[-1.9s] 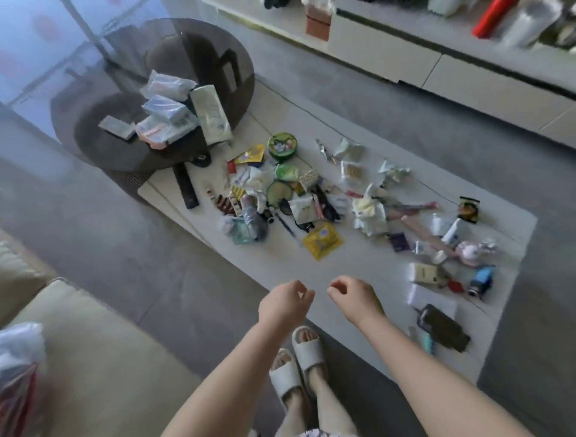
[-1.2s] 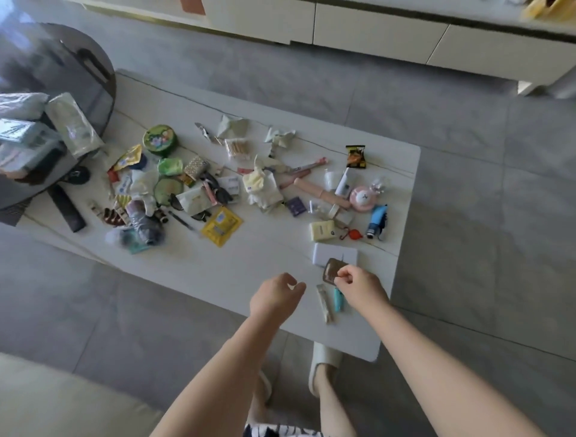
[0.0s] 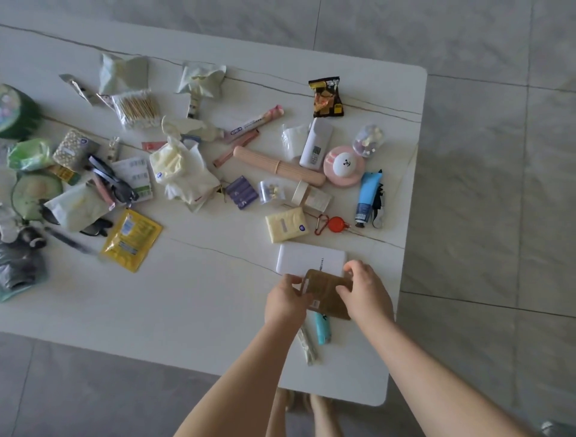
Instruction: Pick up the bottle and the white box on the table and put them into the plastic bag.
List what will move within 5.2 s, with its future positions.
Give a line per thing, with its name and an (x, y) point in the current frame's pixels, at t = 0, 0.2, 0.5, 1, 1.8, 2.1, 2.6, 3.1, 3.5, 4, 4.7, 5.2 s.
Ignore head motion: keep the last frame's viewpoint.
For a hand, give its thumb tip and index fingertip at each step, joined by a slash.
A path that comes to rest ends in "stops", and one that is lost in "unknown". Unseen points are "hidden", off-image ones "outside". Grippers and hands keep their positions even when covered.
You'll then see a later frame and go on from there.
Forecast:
brown phone case package with green tab: (326, 294) (322, 285) (295, 276) (257, 292) (294, 228) (293, 234) (292, 244) (206, 307) outside hidden hidden hidden
flat white box: (310, 260) (310, 260) (310, 260) (299, 260) (344, 257) (342, 260) (339, 256) (295, 277) outside hidden hidden hidden
pale yellow tissue pack: (287, 225) (287, 225) (287, 225) (287, 225) (287, 225) (275, 216) (268, 231) (154, 300) outside hidden hidden hidden
left hand: (307, 293)/(303, 282) (305, 284)/(302, 282) (284, 267)/(278, 263) (250, 284)/(233, 264) (287, 222)/(276, 215) (284, 227)/(262, 218) (286, 235)/(265, 233) (191, 300)/(182, 296) unknown
right hand: (339, 281)/(345, 270) (333, 278)/(333, 275) (310, 265)/(308, 260) (302, 270)/(314, 239) (337, 263)/(353, 261) (340, 265)/(359, 263) (334, 262)/(354, 261) (278, 291)/(299, 256) unknown

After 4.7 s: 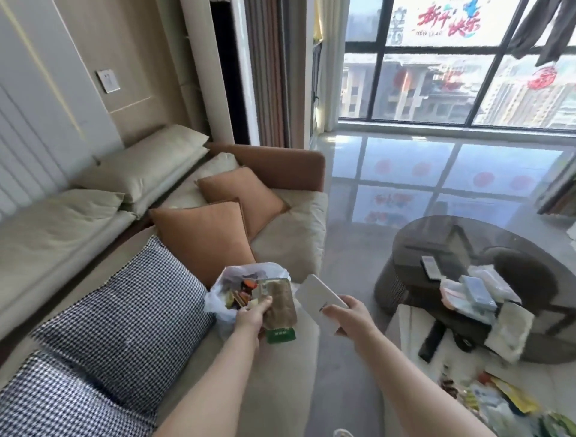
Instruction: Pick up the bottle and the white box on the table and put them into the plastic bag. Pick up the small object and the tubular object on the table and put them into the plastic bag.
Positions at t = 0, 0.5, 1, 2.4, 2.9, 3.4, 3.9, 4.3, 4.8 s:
brown phone case package with green tab: (278, 307) (251, 287) (238, 280) (251, 291) (251, 291) (251, 291) (251, 291) hidden hidden
flat white box: (320, 302) (292, 266) (272, 267) (267, 291) (267, 291) (267, 291) hidden hidden hidden
left hand: (275, 298)/(271, 300) (247, 282)/(241, 292) (229, 280)/(224, 286) (252, 282)/(249, 282) (325, 282)/(321, 283) (394, 316)/(389, 317) outside/(466, 435) outside outside
right hand: (326, 311)/(326, 301) (298, 266)/(295, 266) (277, 266)/(275, 264) (276, 272)/(277, 270) (342, 279)/(340, 280) (413, 319)/(413, 323) outside outside unknown

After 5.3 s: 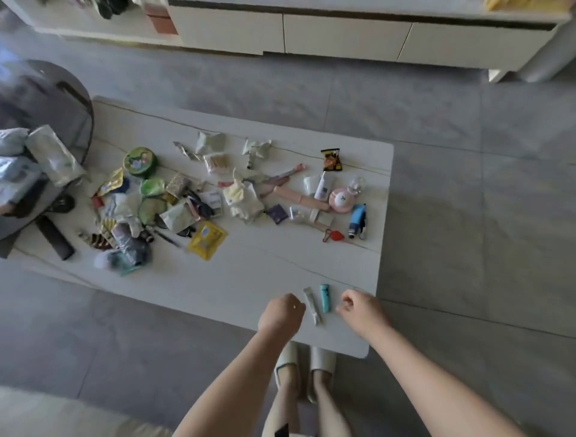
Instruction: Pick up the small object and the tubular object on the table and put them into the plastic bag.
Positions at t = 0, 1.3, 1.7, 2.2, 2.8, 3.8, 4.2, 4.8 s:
slim white stick sachet: (312, 305) (316, 247) (321, 227) (322, 228) (302, 241) outside outside outside
small teal tube: (325, 298) (357, 250) (368, 224) (362, 230) (348, 239) (25, 310) outside outside
red badge reel with carabiner: (335, 236) (335, 236) (335, 234) (330, 236) (312, 244) outside outside outside
black and white sachet: (363, 225) (363, 225) (363, 225) (362, 221) (336, 235) (22, 313) outside outside
left hand: (300, 301)/(299, 303) (316, 248)/(320, 246) (335, 232)/(321, 233) (334, 236)/(325, 237) (317, 246)/(314, 245) outside outside outside
right hand: (336, 306)/(340, 301) (354, 252)/(357, 252) (363, 225)/(368, 227) (359, 234)/(364, 236) (340, 246)/(340, 241) outside outside outside

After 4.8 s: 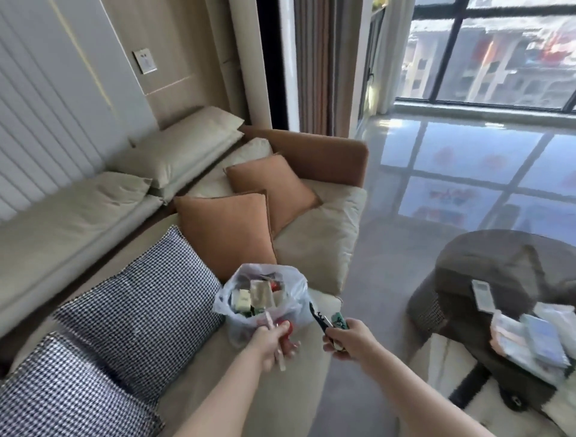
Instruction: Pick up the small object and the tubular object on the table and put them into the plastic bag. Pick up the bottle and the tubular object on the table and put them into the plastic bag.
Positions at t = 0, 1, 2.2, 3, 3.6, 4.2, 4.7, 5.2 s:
slim white stick sachet: (274, 338) (242, 279) hidden hidden hidden hidden hidden hidden
small teal tube: (339, 322) (279, 283) (279, 292) (279, 292) hidden hidden hidden hidden
red badge reel with carabiner: (284, 329) (247, 274) hidden hidden hidden hidden hidden hidden
black and white sachet: (320, 319) (272, 277) hidden hidden hidden hidden hidden hidden
left hand: (288, 326)/(290, 329) (251, 276)/(250, 276) (291, 305)/(291, 304) (429, 424)/(420, 418) outside unknown
right hand: (328, 332)/(327, 331) (273, 283)/(273, 284) (313, 306)/(313, 306) outside outside unknown

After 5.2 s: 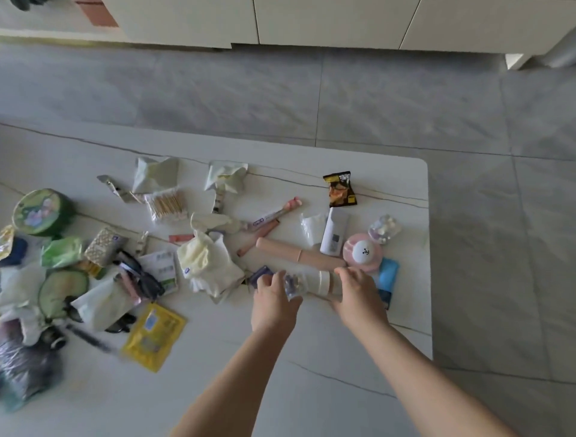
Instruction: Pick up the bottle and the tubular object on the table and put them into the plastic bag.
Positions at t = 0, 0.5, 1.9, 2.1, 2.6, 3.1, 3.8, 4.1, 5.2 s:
small clear jar with white lid: (293, 285) (287, 290) (269, 269) (274, 269) (270, 275) (237, 289) hidden hidden hidden
purple battery pack: (260, 276) (258, 276) (259, 291) (259, 287) (271, 301) (244, 326) hidden hidden hidden
toothpick bottle with white cap: (329, 284) (323, 284) (301, 284) (300, 285) (299, 288) (297, 302) hidden hidden hidden
long pink toothbrush case: (301, 255) (301, 255) (287, 254) (286, 254) (280, 256) (277, 258) outside hidden hidden
left hand: (298, 294)/(284, 270) (300, 290)/(281, 274) (259, 297)/(247, 266) (263, 296)/(243, 251) (283, 275)/(270, 267) (251, 288)/(231, 274) unknown
right hand: (333, 294)/(335, 272) (320, 296)/(331, 271) (297, 293)/(309, 268) (295, 295)/(304, 261) (299, 296)/(291, 250) (282, 330)/(286, 263) unknown

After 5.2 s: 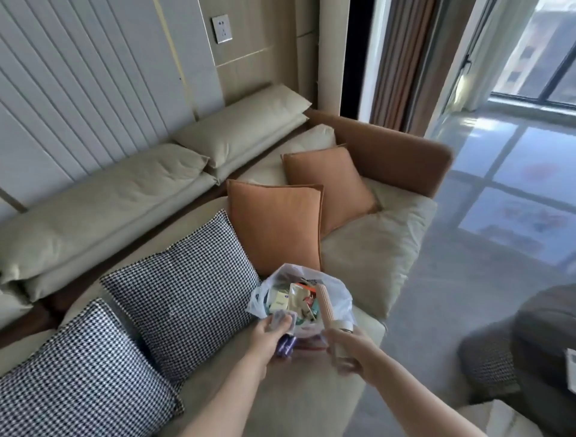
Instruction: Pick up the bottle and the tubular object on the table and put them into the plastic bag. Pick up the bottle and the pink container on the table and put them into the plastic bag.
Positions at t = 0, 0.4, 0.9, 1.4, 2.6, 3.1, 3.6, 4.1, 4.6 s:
small clear jar with white lid: (283, 320) (287, 287) (293, 298) (303, 303) hidden hidden hidden hidden hidden
purple battery pack: (285, 345) (290, 303) (294, 312) (293, 313) hidden hidden hidden hidden hidden
toothpick bottle with white cap: (340, 332) (328, 288) (310, 296) (307, 321) hidden hidden hidden hidden hidden
long pink toothbrush case: (327, 311) (321, 290) (312, 298) (325, 312) (325, 312) (325, 312) hidden hidden hidden
left hand: (295, 315)/(288, 318) (295, 279)/(284, 283) (300, 294)/(295, 292) (277, 285)/(275, 278) (262, 293)/(262, 289) (266, 295)/(259, 286) (346, 301)/(343, 301) (433, 400)/(424, 392) outside
right hand: (320, 338)/(329, 337) (310, 288)/(320, 293) (295, 292)/(311, 294) (324, 290)/(327, 281) (343, 292)/(340, 280) (347, 298)/(344, 284) (362, 306)/(363, 293) (454, 410)/(459, 407) outside

